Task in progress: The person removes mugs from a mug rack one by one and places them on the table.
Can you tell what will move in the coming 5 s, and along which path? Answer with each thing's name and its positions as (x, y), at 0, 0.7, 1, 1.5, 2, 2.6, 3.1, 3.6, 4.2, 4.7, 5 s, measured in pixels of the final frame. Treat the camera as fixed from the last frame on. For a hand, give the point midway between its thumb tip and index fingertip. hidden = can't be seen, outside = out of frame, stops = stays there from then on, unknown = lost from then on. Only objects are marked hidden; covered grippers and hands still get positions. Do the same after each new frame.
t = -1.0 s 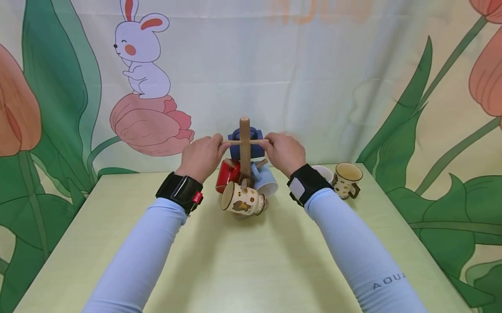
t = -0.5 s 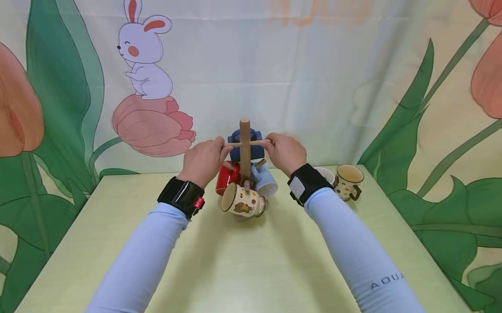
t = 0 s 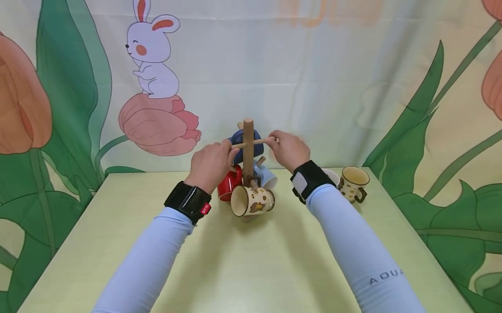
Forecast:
wooden mug rack: (248, 163) (246, 164) (247, 164) (247, 164) (247, 163) (247, 141) (247, 140) (248, 140) (246, 160) (243, 162) (242, 161)
dark blue mug: (244, 146) (229, 142) (229, 142) (233, 148) (233, 148) (233, 148) (233, 148) (233, 148) (232, 155) (227, 160) (228, 163)
light blue mug: (266, 178) (259, 174) (259, 172) (259, 171) (259, 171) hidden hidden hidden hidden hidden hidden
left hand: (230, 155) (235, 158) (237, 158) (237, 159) (228, 153) (215, 143) (218, 138) (231, 135) (227, 137) (221, 140) (221, 142)
right hand: (260, 142) (257, 137) (257, 137) (261, 137) (250, 151) (237, 159) (238, 159) (238, 157) (244, 156) (246, 153) (247, 150)

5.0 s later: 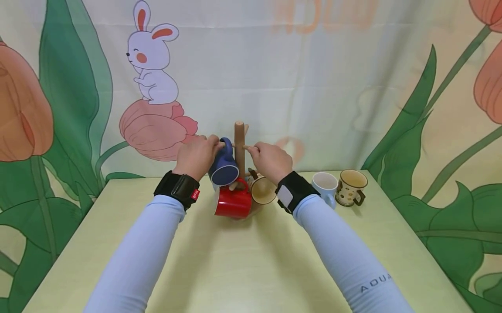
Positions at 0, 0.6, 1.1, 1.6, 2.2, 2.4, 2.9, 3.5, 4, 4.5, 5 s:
light blue mug: hidden (209, 187) (210, 190) (211, 192) (217, 194) stops
left hand: (219, 147) (216, 150) (216, 152) (217, 153) (210, 154) (203, 155) (192, 170) (204, 175) (209, 171) (212, 166) (210, 165)
right hand: (245, 154) (246, 148) (246, 146) (246, 146) (261, 153) (264, 164) (265, 200) (264, 215) stops

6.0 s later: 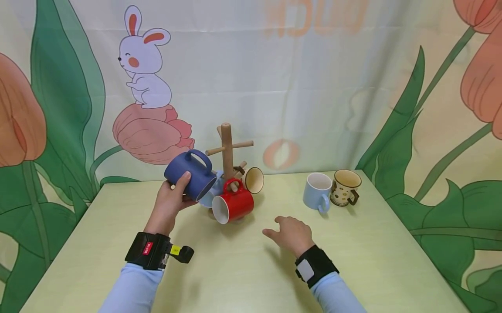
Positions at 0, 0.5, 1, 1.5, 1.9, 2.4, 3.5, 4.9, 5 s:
dark blue mug: (191, 176) (194, 186) (209, 192) (234, 197) (248, 202) (251, 205) (274, 186) (289, 192) (291, 192)
left hand: (186, 171) (188, 181) (206, 186) (228, 194) (239, 199) (241, 200) (205, 192) (191, 215) (191, 216)
right hand: (262, 218) (262, 217) (257, 213) (253, 212) (254, 214) (256, 215) (275, 198) (283, 198) (283, 198)

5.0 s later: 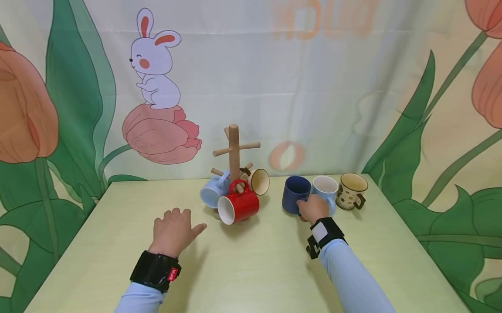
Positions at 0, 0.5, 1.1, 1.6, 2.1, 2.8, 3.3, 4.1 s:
left hand: (197, 216) (198, 217) (201, 218) (201, 215) (198, 203) (205, 175) (214, 169) (219, 173)
right hand: (289, 200) (289, 199) (288, 200) (289, 202) (292, 193) (260, 187) (236, 188) (233, 190)

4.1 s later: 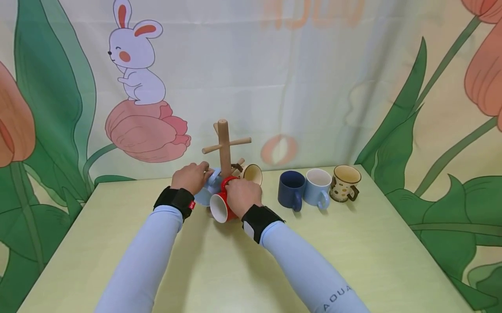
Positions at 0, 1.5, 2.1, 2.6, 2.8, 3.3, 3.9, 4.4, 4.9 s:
light blue mug: (207, 190) (209, 200) (213, 203) (216, 205) (218, 206) (220, 206) (219, 207) (218, 207) (213, 204)
left hand: (210, 170) (206, 178) (206, 181) (206, 184) (207, 185) (207, 185) (207, 186) (206, 188) (194, 190)
right hand: (225, 187) (233, 182) (235, 180) (236, 177) (236, 176) (236, 176) (235, 175) (236, 174) (250, 180)

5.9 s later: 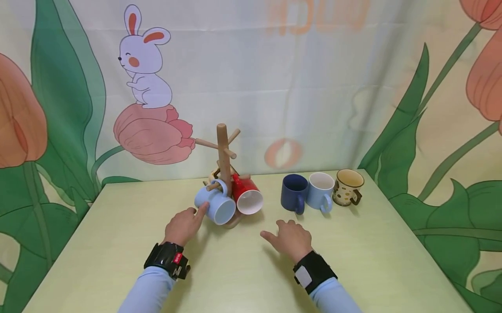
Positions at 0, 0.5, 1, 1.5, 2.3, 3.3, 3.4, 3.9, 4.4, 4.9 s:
light blue mug: (216, 205) (215, 206) (215, 205) (215, 206) (212, 207) (193, 206) (191, 205) (187, 203) (193, 204) (212, 209)
left hand: (202, 204) (207, 202) (211, 198) (211, 195) (206, 196) (189, 197) (187, 196) (183, 195) (192, 198) (210, 205)

